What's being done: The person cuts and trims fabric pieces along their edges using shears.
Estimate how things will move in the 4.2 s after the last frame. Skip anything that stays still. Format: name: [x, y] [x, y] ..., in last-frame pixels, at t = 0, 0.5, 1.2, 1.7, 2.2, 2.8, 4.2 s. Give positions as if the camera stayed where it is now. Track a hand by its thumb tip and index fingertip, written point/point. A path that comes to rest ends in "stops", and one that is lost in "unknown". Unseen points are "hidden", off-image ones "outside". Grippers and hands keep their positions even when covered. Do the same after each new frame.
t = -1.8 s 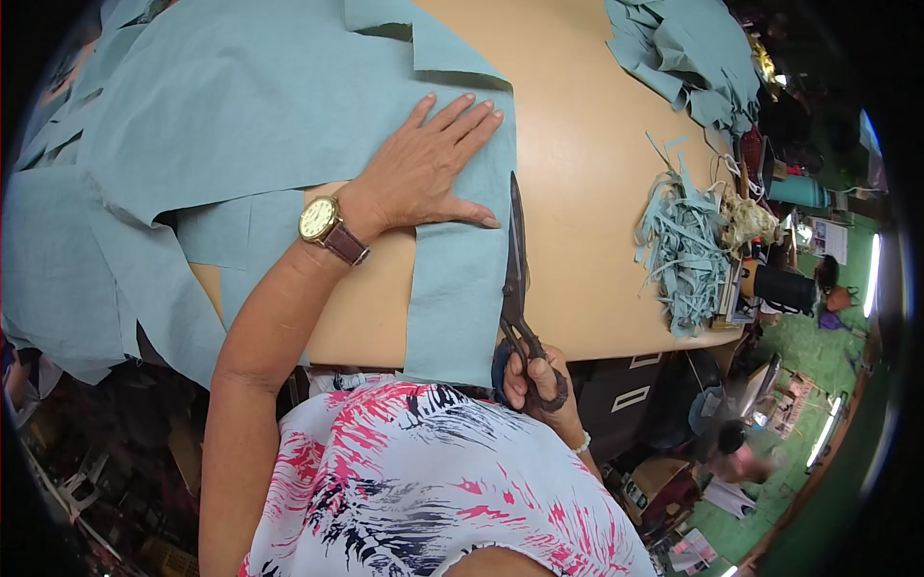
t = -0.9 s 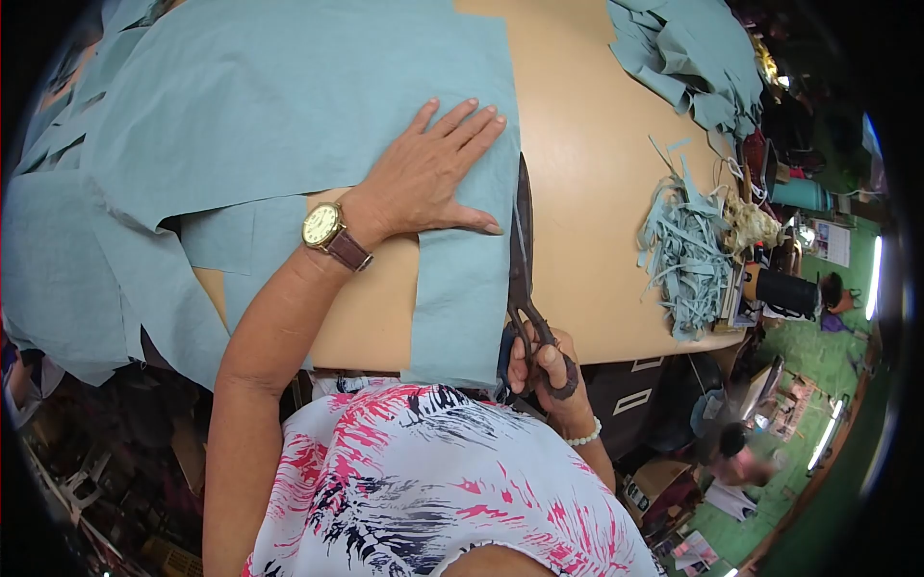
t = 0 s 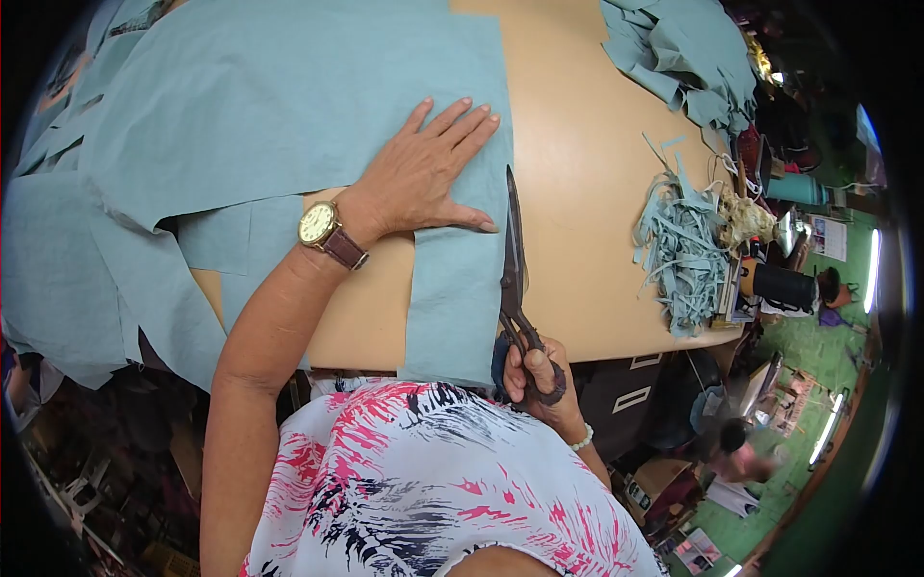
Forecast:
large dark tailor's shears: [513, 293] [516, 276] [515, 263] [517, 265] [516, 265] [517, 264] [523, 287]
right hand: [529, 347]/[515, 365] [537, 327]/[521, 346] [533, 303]/[522, 332] [525, 306]/[524, 334] [521, 306]/[518, 330] [521, 306]/[519, 330] [550, 345]/[530, 361]

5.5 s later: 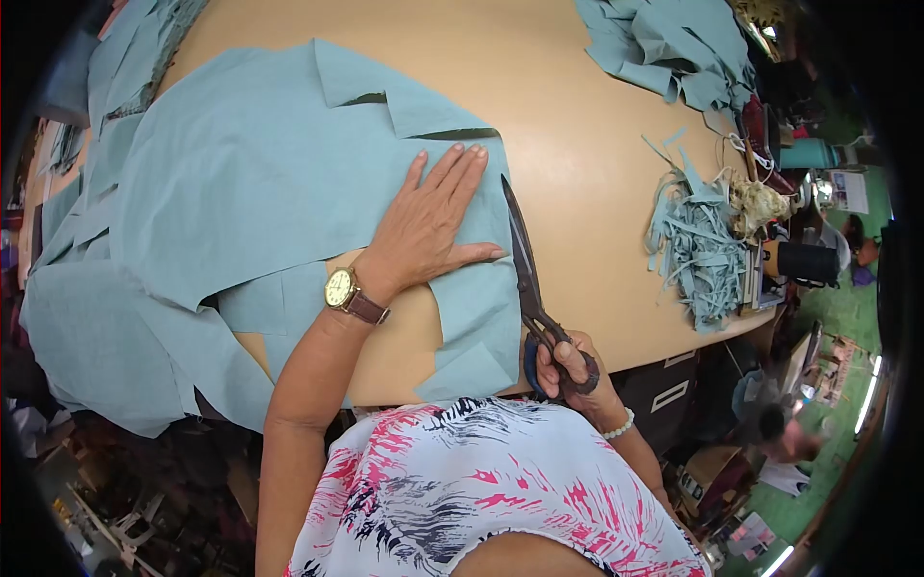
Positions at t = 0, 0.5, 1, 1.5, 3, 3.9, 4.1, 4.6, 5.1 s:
large dark tailor's shears: [530, 299] [528, 301] [524, 274] [521, 282] [532, 291] [528, 292] [533, 289] [549, 351] [546, 379]
large notched teal fabric panel: hidden hidden hidden [297, 172] [309, 179] [314, 186] [315, 173] [320, 274] [345, 301]
right hand: [557, 342]/[549, 366] [544, 347]/[542, 365] [546, 320]/[542, 343] [531, 319]/[539, 350] [550, 338]/[550, 362] [547, 330]/[530, 355] [552, 322]/[534, 351] [568, 392]/[564, 405] [551, 434]/[548, 428]

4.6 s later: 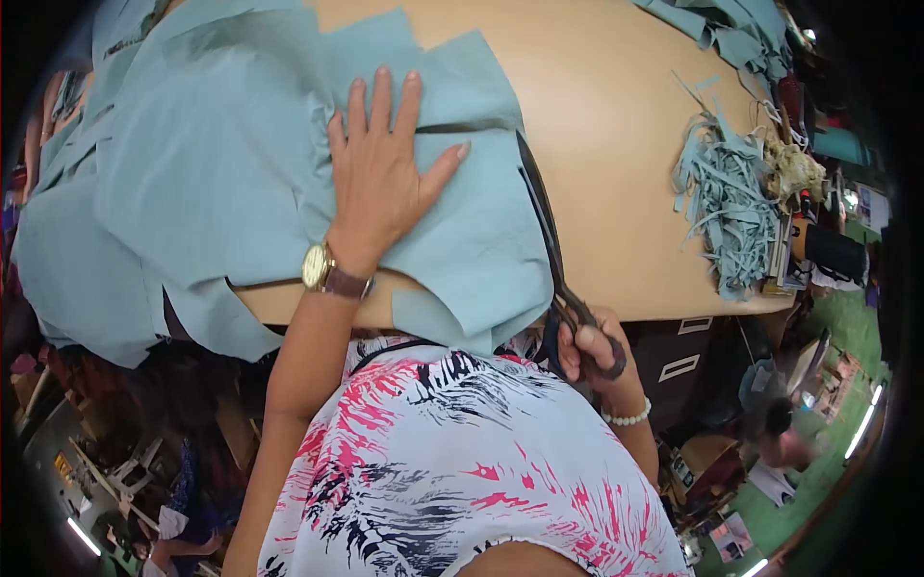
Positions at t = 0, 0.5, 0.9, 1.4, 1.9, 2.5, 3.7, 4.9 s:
large dark tailor's shears: [557, 277] [552, 315] [551, 312] [552, 304] [548, 297] [556, 302] [554, 253] [557, 267]
large notched teal fabric panel: [296, 166] [315, 191] [311, 195] [318, 186] [315, 186] [321, 177] hidden hidden
left hand: [457, 148]/[415, 78] [513, 269]/[518, 203] [494, 218]/[490, 140] [495, 206]/[482, 95] [494, 201]/[474, 90] [494, 205]/[472, 84] unknown
right hand: [577, 329]/[570, 346] [552, 380]/[549, 375] [557, 373]/[546, 368] [547, 372]/[547, 365] [544, 359]/[545, 359] [537, 366]/[551, 368] [562, 318]/[545, 324] [543, 322]/[547, 337]

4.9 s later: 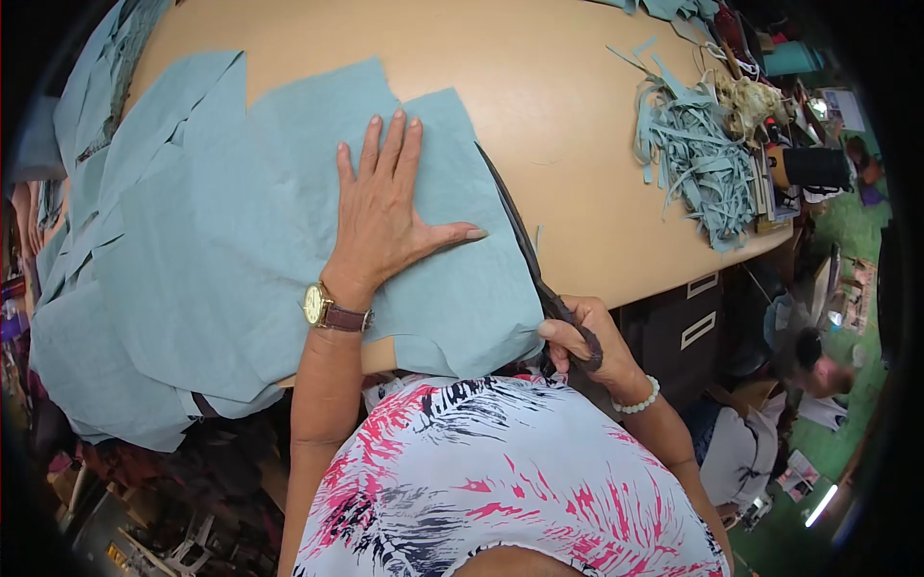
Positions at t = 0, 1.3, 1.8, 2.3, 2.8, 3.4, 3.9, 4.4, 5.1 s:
large dark tailor's shears: [536, 274] [517, 231] [512, 211] [529, 174] [584, 121] [603, 84] stops
thin teal fabric trimming: [537, 238] [537, 238] [537, 238] [537, 238] [537, 238] [519, 199] [561, 200] [715, 113] hidden
right hand: [539, 327]/[548, 339] [522, 279]/[537, 305] [510, 251]/[530, 277] [539, 221]/[567, 235] [581, 163]/[607, 180] [564, 250]/[560, 234] [607, 229]/[618, 184] [739, 124]/[738, 109] [303, 122]/[314, 99]

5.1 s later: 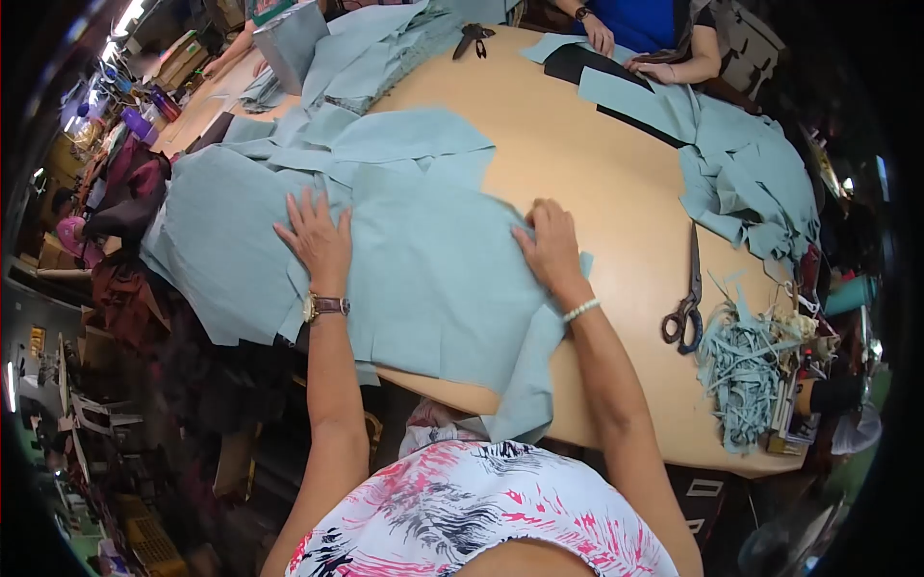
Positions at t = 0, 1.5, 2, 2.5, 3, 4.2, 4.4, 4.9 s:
large dark tailor's shears: [693, 293] [693, 293] [694, 296] [652, 395] [626, 433] [616, 427] [616, 414] [613, 414]
large notched teal fabric panel: [448, 281] [510, 282] [501, 281] [503, 287] [504, 307] [505, 303] [505, 308] [503, 315]
left hand: [340, 208]/[316, 190] [529, 187]/[523, 156] [597, 348]/[607, 322] [608, 338]/[618, 321] [597, 367]/[607, 355] [595, 367]/[606, 354] [597, 372]/[602, 360] [594, 380]/[606, 368]
right hand: [519, 227]/[533, 218] [621, 310]/[620, 293] [683, 319]/[689, 323] [648, 433]/[654, 440] [611, 480]/[624, 487] [602, 471]/[611, 476] [603, 459]/[613, 466] [600, 453]/[607, 466]

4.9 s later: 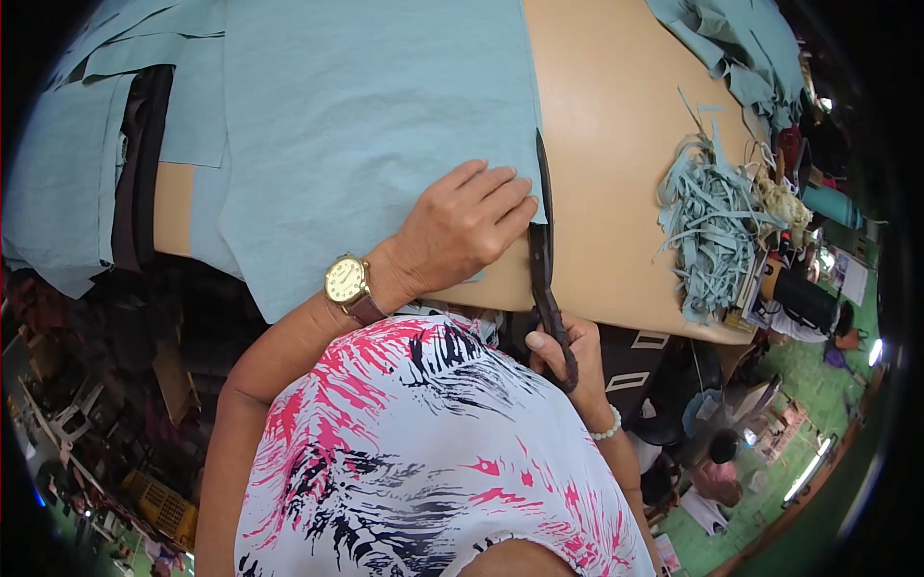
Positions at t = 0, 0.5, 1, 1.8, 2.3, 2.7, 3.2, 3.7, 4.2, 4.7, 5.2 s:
large dark tailor's shears: [541, 274] [532, 257] [532, 260] [553, 234] [561, 218] [557, 200] [546, 208] [549, 214] [555, 187] [560, 189] [554, 173]
large notched teal fabric panel: [372, 125] [368, 126] [373, 111] [394, 93] [389, 93] [372, 99] stops
left hand: [508, 220]/[529, 201] [495, 217]/[524, 187] [491, 224]/[526, 191] [481, 240]/[527, 211] [476, 250]/[526, 220] [475, 256]/[520, 230] [476, 264]/[510, 233] [466, 267]/[515, 239] [458, 267]/[509, 246] [459, 270]/[510, 250] [456, 279]/[508, 253]
right hand: [524, 334]/[537, 348] [515, 325]/[526, 334] [505, 320]/[520, 335] [513, 296]/[525, 314] [524, 284]/[529, 304] [519, 261]/[524, 289] [507, 266]/[509, 294] [504, 267]/[508, 295] [521, 233]/[516, 271] [530, 239]/[520, 274] [529, 218]/[516, 255]

